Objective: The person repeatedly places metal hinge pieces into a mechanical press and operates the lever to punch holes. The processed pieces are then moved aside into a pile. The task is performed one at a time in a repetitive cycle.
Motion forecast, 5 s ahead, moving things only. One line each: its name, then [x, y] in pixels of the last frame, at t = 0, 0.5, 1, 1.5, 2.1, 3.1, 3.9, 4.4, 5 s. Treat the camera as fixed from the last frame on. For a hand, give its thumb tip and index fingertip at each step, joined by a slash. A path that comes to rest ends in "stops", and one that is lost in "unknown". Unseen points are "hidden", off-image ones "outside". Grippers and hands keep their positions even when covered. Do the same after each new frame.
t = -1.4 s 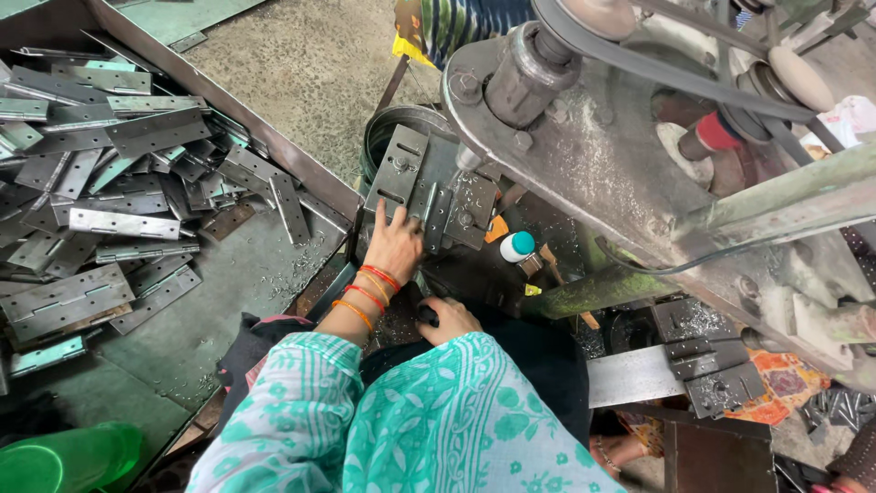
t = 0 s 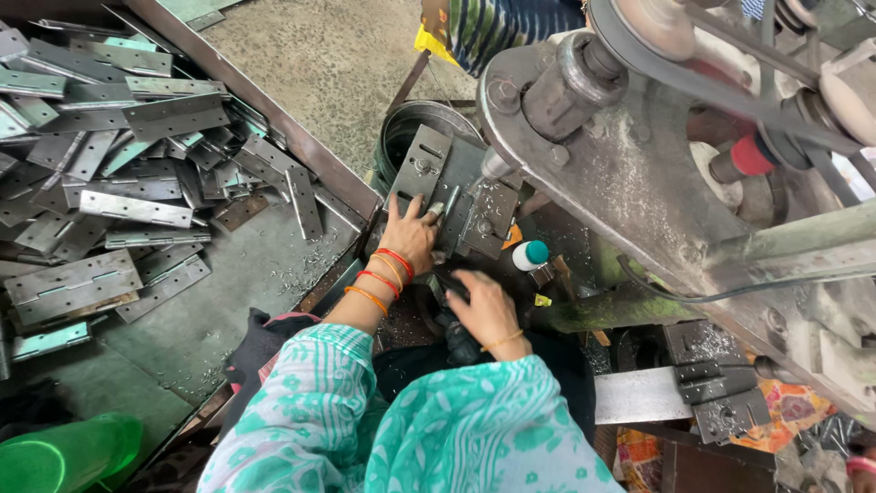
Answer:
steel hinge: [446, 210] [450, 201] [450, 194] [453, 184] [461, 173] [459, 168] [461, 159] stops
steel hinge: [304, 203] [304, 203] [304, 203] [304, 203] [304, 203] [304, 203] [293, 193] [264, 176] [442, 204]
press lever with black grip: [450, 283] [429, 339] [435, 322] [433, 320] [440, 315] [426, 339] [435, 316] stops
left hand: [428, 258]/[431, 226] [433, 243]/[437, 213] [435, 224]/[438, 208] [438, 215]/[438, 204] [448, 214]/[443, 195] [438, 202]/[436, 186] [311, 218]/[284, 193] [286, 195]/[242, 182] [431, 219]/[437, 185]
right hand: [449, 293]/[455, 274] [417, 362]/[423, 333] [425, 356]/[432, 323] [429, 343]/[435, 316] [433, 346]/[438, 318] [416, 366]/[421, 335] [425, 335]/[432, 312] stops

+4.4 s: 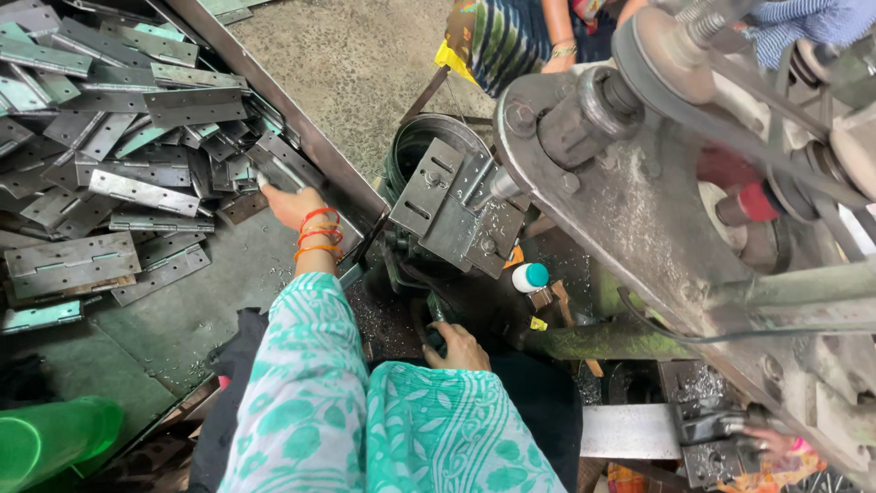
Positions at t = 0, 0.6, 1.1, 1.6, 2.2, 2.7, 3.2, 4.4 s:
steel hinge: [282, 173] [455, 218] [450, 228] [457, 211] [466, 201] [471, 184] [476, 183] [475, 165]
press lever with black grip: [437, 329] [433, 327] [435, 329] [428, 340] [428, 339] [432, 333] [432, 334] [425, 342]
left hand: [301, 193]/[259, 176] [442, 232]/[451, 198] [434, 253]/[439, 238] [436, 244]/[440, 232] [439, 244]/[440, 236] [438, 249]/[439, 240] [440, 246]/[440, 239] [449, 224]/[447, 218]
right hand: [424, 351]/[431, 326] [425, 350]/[430, 325] [425, 354]/[430, 327] [416, 366]/[422, 338] [420, 362]/[429, 332] [427, 359]/[430, 332] [424, 357]/[430, 330] [411, 368]/[418, 343]

